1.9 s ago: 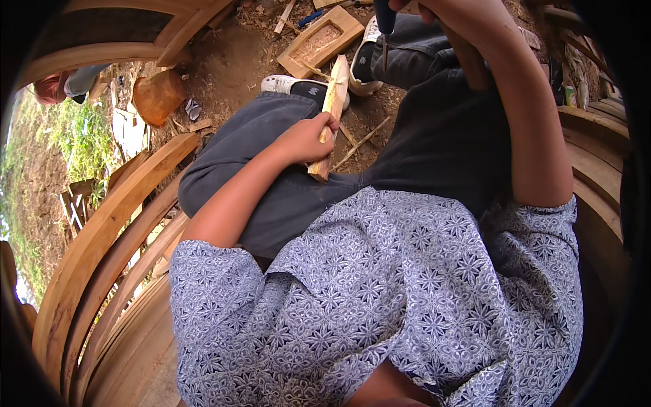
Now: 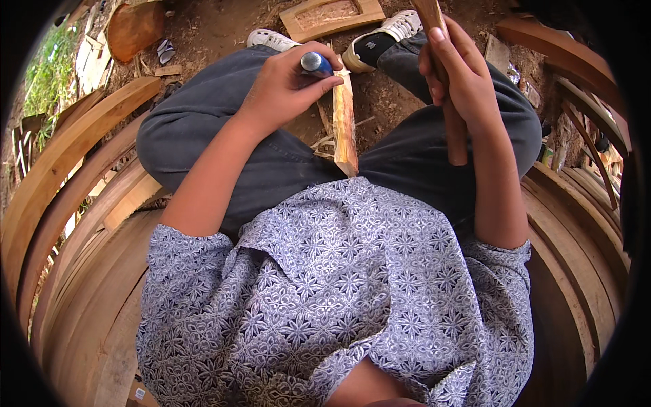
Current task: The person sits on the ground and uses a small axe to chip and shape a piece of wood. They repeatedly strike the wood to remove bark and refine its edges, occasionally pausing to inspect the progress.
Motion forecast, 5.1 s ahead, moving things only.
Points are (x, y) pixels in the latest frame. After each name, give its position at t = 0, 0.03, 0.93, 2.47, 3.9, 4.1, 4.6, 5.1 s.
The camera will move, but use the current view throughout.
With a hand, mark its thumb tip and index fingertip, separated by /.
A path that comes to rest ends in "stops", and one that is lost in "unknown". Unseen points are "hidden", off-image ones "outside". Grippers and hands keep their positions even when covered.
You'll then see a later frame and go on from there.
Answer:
blue-handled chisel: (318, 65) (318, 65) (344, 67) (331, 98) (274, 31) (280, 47) (266, 69) (266, 56)
claw hammer with wooden handle: (441, 63) (441, 65) (432, 80) (431, 107) (559, 120) hidden hidden hidden
left hand: (335, 80)/(335, 66) (335, 80)/(335, 66) (351, 79)/(348, 64) (341, 101)/(345, 86) (290, 26)/(282, 7) (302, 45)/(303, 21) (287, 67)/(289, 39) (283, 50)/(286, 24)
right hand: (432, 36)/(417, 27) (433, 38)/(418, 30) (418, 51)/(414, 56) (421, 128)/(416, 79) (552, 58)/(545, 43) (528, 64)/(522, 53) (468, 197)/(466, 175) (442, 221)/(453, 198)

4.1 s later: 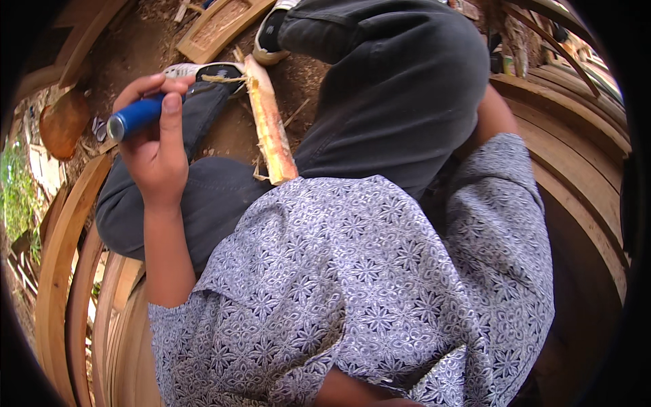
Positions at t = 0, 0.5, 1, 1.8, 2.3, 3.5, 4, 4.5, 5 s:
wood piece with bark edge: (269, 120) (269, 120) (269, 120) (269, 120) (263, 110) (262, 102) (296, 111) (298, 111) (304, 113)
blue-handled chisel: (151, 110) (151, 135) (146, 124) (251, 173) (311, 101) (294, 83) (304, 85) (293, 84) (287, 72)
left hand: (169, 95)/(158, 73) (167, 122)/(156, 97) (155, 111)/(147, 85) (266, 163)/(262, 141) (332, 163)/(330, 138) (316, 143)/(305, 114) (227, 80)/(218, 79) (221, 72)/(216, 71) (226, 73)/(223, 70)
right hand: outside (427, 145)/(419, 122) (409, 181)/(414, 151) (464, 141)/(450, 122) (297, 109)/(292, 87) (296, 87)/(285, 78) (305, 91)/(293, 82) (297, 92)/(287, 83) (293, 85)/(292, 80)

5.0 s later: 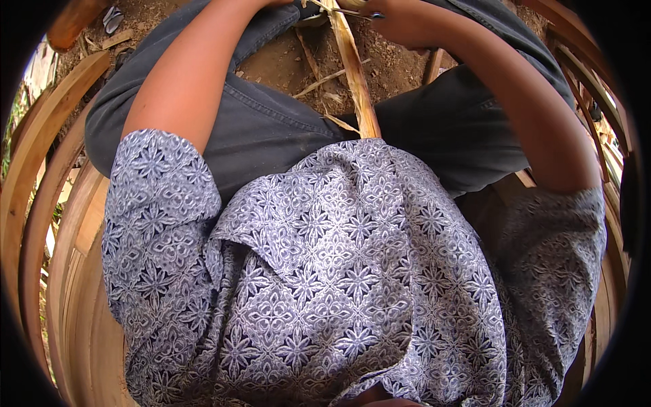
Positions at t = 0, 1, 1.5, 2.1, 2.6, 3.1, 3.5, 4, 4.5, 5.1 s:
wood piece with bark edge: (353, 67) (348, 64) (353, 63) (356, 63) (347, 62) (329, 56) (333, 53) (332, 21) outside outside
blue-handled chisel: (375, 16) (357, 20) (372, 18) (376, 29) (376, 21) (350, 24) (366, 24) (376, 8) outside outside
left hand: outside outside outside (299, 4)/outside (324, 11)/(317, 10) outside/(300, 0) outside/(304, 1) outside outside outside
right hand: (380, 32)/(373, 27) (365, 41)/(364, 33) (395, 41)/(394, 35) (374, 35)/(365, 24) (342, 49)/(380, 10) (322, 56)/(358, 18) (321, 44)/(368, 18) (325, 10)/(375, 3) outside outside

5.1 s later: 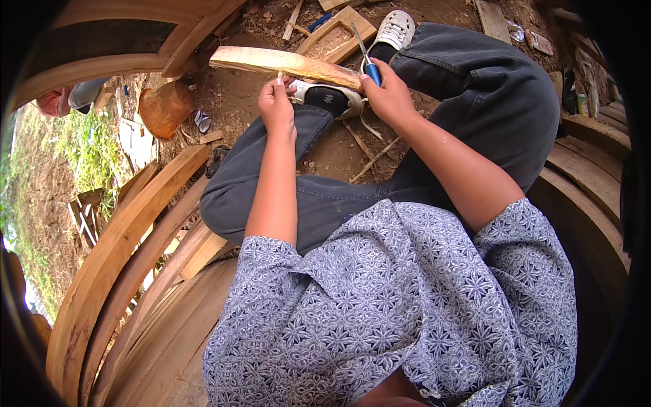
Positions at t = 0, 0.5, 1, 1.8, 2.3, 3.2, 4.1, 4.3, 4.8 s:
wood piece with bark edge: (288, 65) (279, 61) (293, 66) (344, 91) (367, 114) (252, 93) (176, 125) (219, 118) (256, 124)
blue-handled chisel: (369, 64) (347, 88) (360, 98) (382, 87) (384, 79) outside hidden hidden (451, 69)
left hand: (277, 78)/(287, 77) (285, 83)/(291, 86) (301, 74)/(300, 70) (324, 70)/(334, 73) (371, 113)/(361, 109) (280, 99)/(263, 92) (195, 128)/(183, 137) (233, 118)/(233, 115) (240, 123)/(259, 117)
right hand: (363, 76)/(371, 63) (349, 103)/(352, 89) (360, 114)/(354, 89) (378, 97)/(375, 83) (390, 89)/(381, 70) outside (460, 38)/(458, 36) (459, 58)/(460, 57) (458, 85)/(455, 89)

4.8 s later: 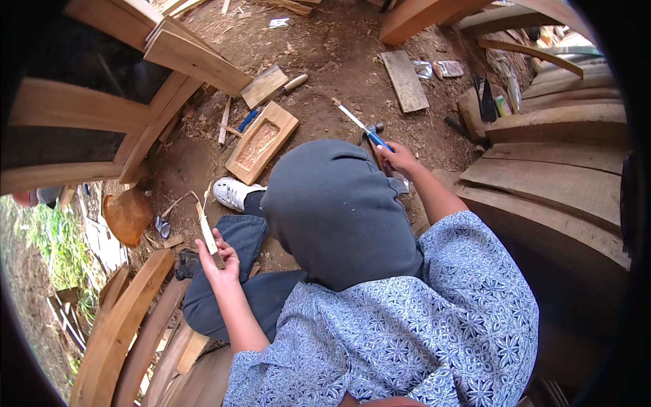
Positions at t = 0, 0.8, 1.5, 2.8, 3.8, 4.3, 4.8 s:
wood piece with bark edge: (210, 236) (135, 222) (175, 111) (217, 68) (195, 101) (188, 135) (197, 126)
left hand: (196, 238)/(210, 229) (135, 242)/(138, 219) (193, 179)/(177, 156) (90, 231)/(97, 247) (65, 227)/(68, 258) (73, 204)/(64, 239) (75, 221)/(73, 252)
right hand: (379, 148)/(377, 151) (373, 91)/(369, 87) (173, 117)/(188, 113) (205, 68)/(218, 63) (180, 97)/(196, 95) (181, 139)/(198, 136) (197, 136)/(212, 132)

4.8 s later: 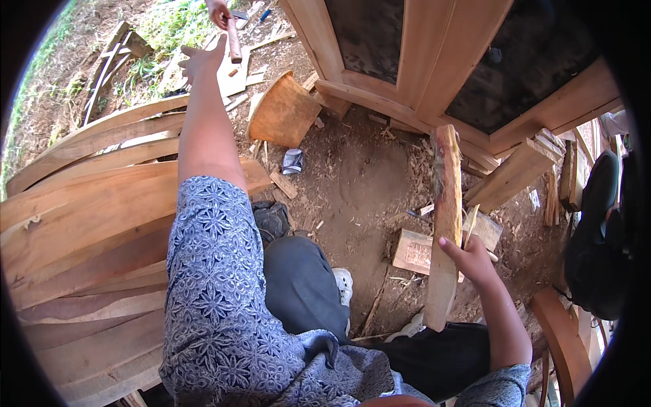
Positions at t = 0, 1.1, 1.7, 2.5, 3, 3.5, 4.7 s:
wood piece with bark edge: (447, 226) (424, 283) (411, 324) (426, 277) (441, 311) (441, 303) (383, 295)
small axe with wooden handle: (233, 37) (254, 80) (449, 318) (466, 283) (457, 294) (457, 284) (395, 276)
left hand: (224, 38)/(180, 52) (234, 77)/(236, 71) (432, 346)/(459, 347) (447, 243)/(454, 205) (300, 360)/(298, 343) (331, 330)/(333, 317) (248, 338)/(236, 308)
right hand: (441, 241)/(442, 241) (417, 279)/(432, 285) (464, 292)/(448, 281) (455, 294)/(471, 278) (440, 308)/(447, 281) (442, 300)/(447, 277) (370, 302)/(382, 278)

